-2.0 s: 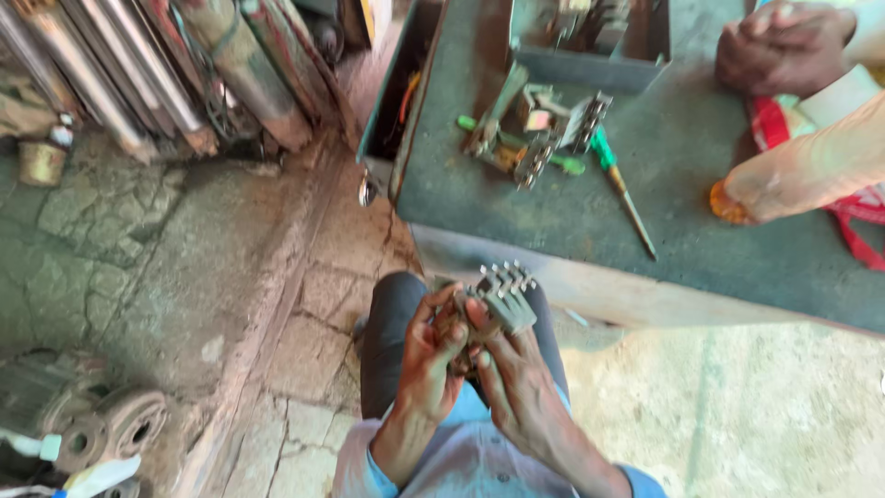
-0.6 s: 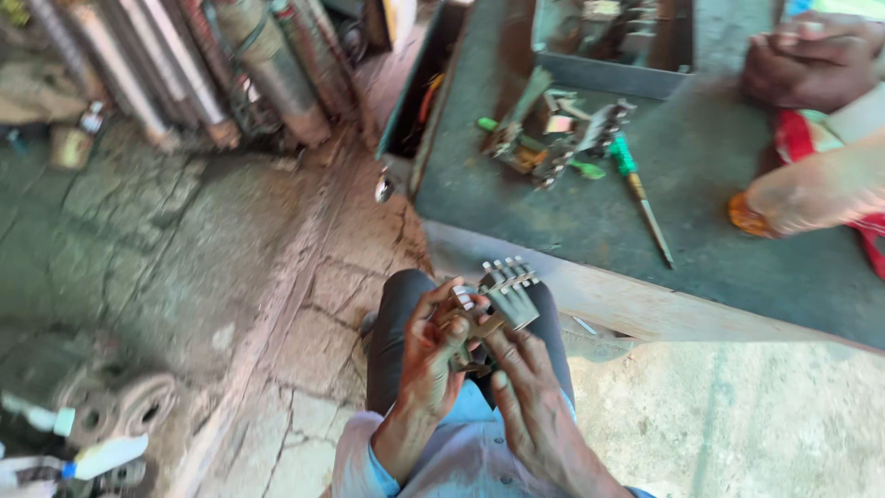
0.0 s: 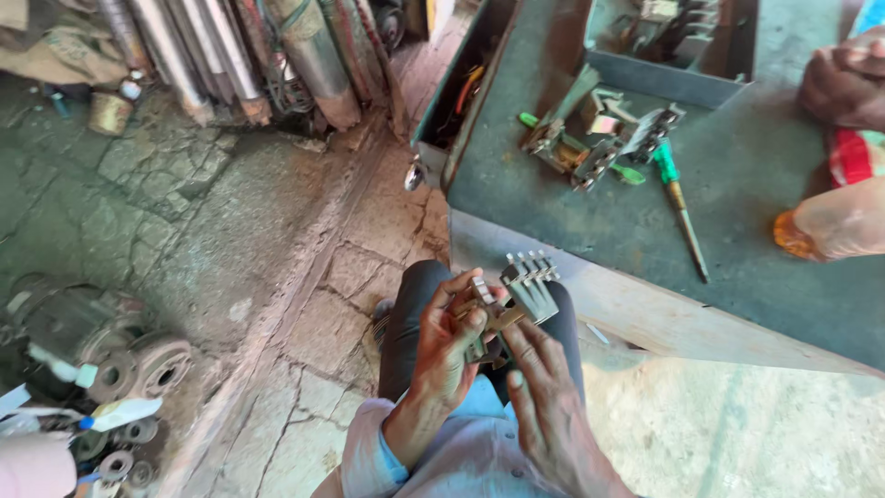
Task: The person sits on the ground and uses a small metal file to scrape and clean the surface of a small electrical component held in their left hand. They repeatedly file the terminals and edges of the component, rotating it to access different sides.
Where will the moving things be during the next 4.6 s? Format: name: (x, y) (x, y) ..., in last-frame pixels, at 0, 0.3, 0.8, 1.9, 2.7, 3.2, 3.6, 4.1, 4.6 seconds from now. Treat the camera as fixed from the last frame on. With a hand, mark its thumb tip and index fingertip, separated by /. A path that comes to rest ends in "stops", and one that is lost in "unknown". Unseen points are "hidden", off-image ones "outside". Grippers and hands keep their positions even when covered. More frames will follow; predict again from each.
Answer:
electrical contactor part with metal terminals: (509, 307) (505, 310) (513, 307) (507, 302) (513, 303) (494, 287) (494, 296) (499, 298) (508, 301)
small flat metal file: (503, 350) (501, 352) hidden hidden hidden (505, 355) (538, 353) (515, 337) (502, 341)
left hand: (481, 312)/(478, 272) (479, 315)/(475, 274) (481, 318)/(479, 277) (479, 312)/(474, 273) (479, 311)/(473, 272) (459, 303)/(465, 262) (457, 305)/(470, 262) (465, 307)/(471, 265) (476, 312)/(478, 271)
right hand: (511, 356)/(502, 306) (514, 360)/(503, 309) (514, 358)/(508, 306) (510, 353)/(503, 308) (506, 356)/(499, 304) (540, 394)/(516, 350) (566, 385)/(546, 339) (535, 378)/(532, 322) (509, 360)/(511, 306)

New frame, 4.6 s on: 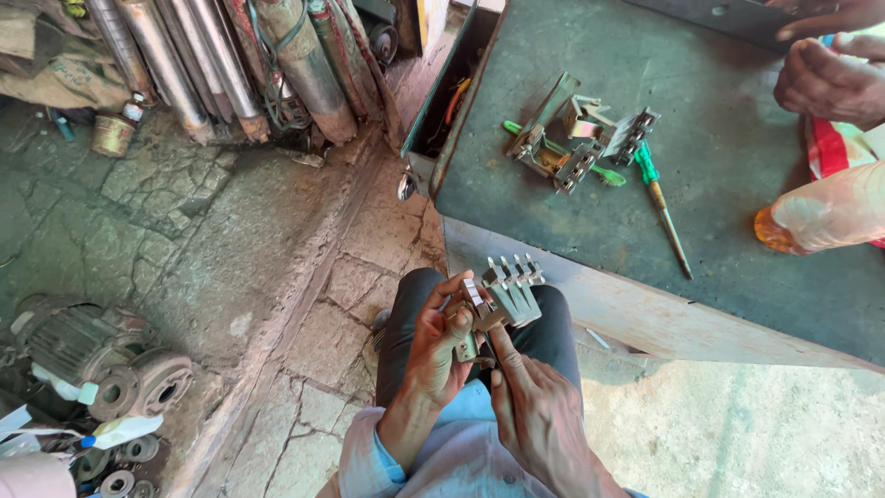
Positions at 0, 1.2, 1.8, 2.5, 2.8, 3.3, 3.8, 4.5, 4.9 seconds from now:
small flat metal file: (491, 344) (499, 354) (498, 357) (484, 321) (484, 321) (500, 341) (500, 341) (499, 337) (489, 308)
right hand: (497, 363)/(499, 310) (506, 365)/(502, 312) (503, 366)/(497, 309) (502, 367)/(490, 308) (497, 363)/(492, 309) (490, 345)/(499, 322) (500, 350)/(496, 309) (507, 353)/(500, 310) (510, 358)/(499, 308)

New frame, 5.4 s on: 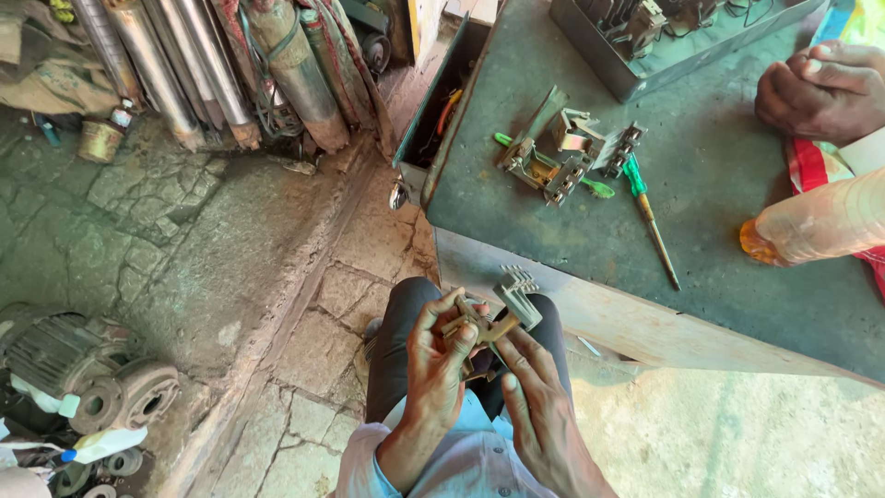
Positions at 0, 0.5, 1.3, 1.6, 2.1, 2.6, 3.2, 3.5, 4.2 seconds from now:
electrical contactor part with metal terminals: (501, 320) (500, 319) (499, 326) (494, 323) (468, 310) (484, 319) (503, 332) (496, 330) (508, 332)
small flat metal file: (494, 351) (480, 324) (493, 362) (494, 373) (525, 372) (504, 370) (495, 362) (493, 362) (494, 344)
left hand: (472, 327)/(465, 296) (470, 329)/(463, 294) (472, 333)/(466, 298) (467, 332)/(460, 298) (433, 325)/(444, 284) (447, 329)/(458, 288) (467, 337)/(470, 296) (469, 338)/(467, 298) (472, 342)/(470, 306)
right hand: (505, 362)/(495, 319) (501, 370)/(491, 325) (499, 369)/(490, 321) (493, 370)/(487, 319) (548, 407)/(529, 365) (526, 401)/(519, 361) (498, 372)/(498, 336) (503, 372)/(496, 333) (502, 381)/(497, 336)

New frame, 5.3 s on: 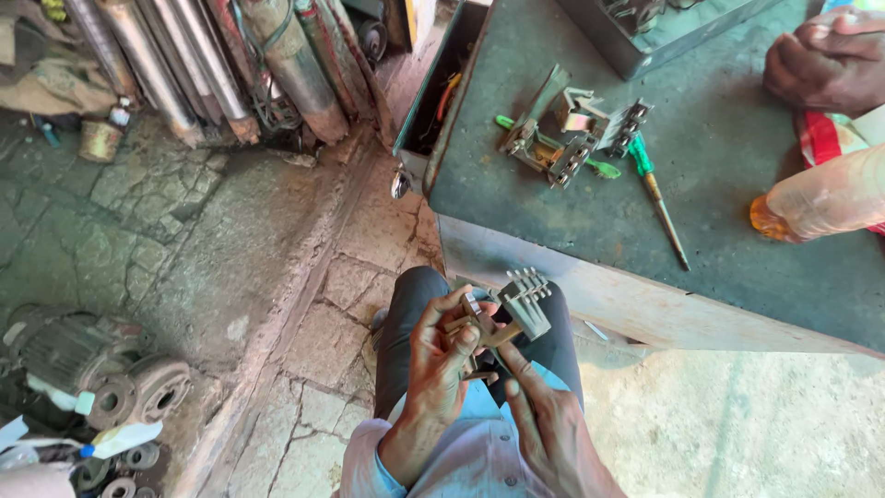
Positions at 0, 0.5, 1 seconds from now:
small flat metal file: (496, 356) (487, 326) (497, 355)

